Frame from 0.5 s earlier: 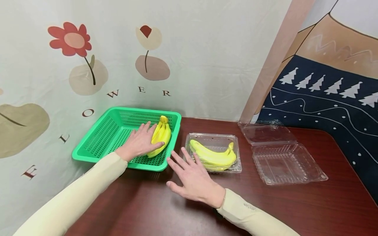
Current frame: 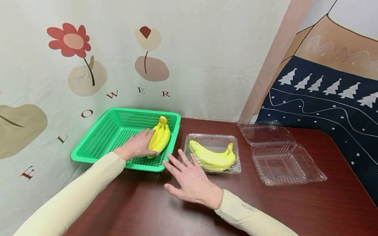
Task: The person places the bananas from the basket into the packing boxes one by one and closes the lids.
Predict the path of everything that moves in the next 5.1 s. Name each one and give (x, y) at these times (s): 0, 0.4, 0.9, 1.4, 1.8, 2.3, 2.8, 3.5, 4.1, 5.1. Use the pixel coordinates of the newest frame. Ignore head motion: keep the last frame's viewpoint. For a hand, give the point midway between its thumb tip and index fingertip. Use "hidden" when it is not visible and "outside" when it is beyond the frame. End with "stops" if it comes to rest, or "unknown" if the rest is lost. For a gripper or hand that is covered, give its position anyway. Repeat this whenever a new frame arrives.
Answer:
bunch of yellow bananas: (159, 137) (157, 140) (158, 140) (158, 142) (159, 143) (158, 145) (154, 139) (162, 131) (191, 134) (233, 140)
left hand: (151, 141) (142, 141) (150, 143) (153, 146) (153, 146) (151, 145) (147, 140) (157, 134) (186, 136) (228, 143)

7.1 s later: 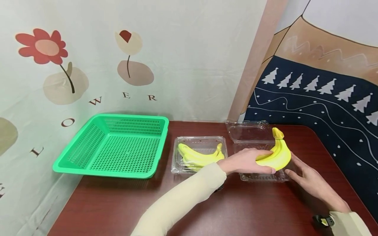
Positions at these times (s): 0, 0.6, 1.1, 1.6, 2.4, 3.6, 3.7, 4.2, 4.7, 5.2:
bunch of yellow bananas: (276, 157) (280, 160) (278, 163) (274, 165) (271, 167) (266, 168) stops
left hand: (270, 162) (273, 164) (272, 168) (271, 168) (272, 167) (246, 135) (245, 135) (238, 134) (235, 134) (233, 131)
right hand: (281, 161) (281, 161) (282, 162) (282, 162) (282, 162) (278, 139) (277, 139) (274, 139) (275, 138) (281, 135)

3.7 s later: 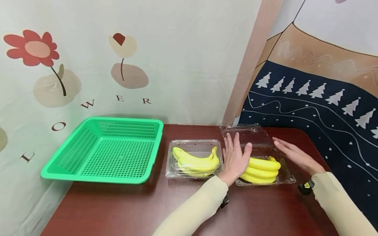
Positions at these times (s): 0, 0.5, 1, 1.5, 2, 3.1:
left hand: (240, 138) (233, 137) (230, 137) (227, 133) (227, 132) (232, 132)
right hand: (271, 142) (268, 142) (269, 140) (274, 137) (279, 136) (283, 137)

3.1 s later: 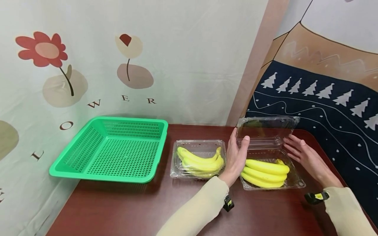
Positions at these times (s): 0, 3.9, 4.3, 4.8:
clear plastic clamshell box: (268, 157) (269, 169) stops
left hand: (237, 132) (244, 173) stops
right hand: (289, 138) (293, 169) (295, 171) (295, 174)

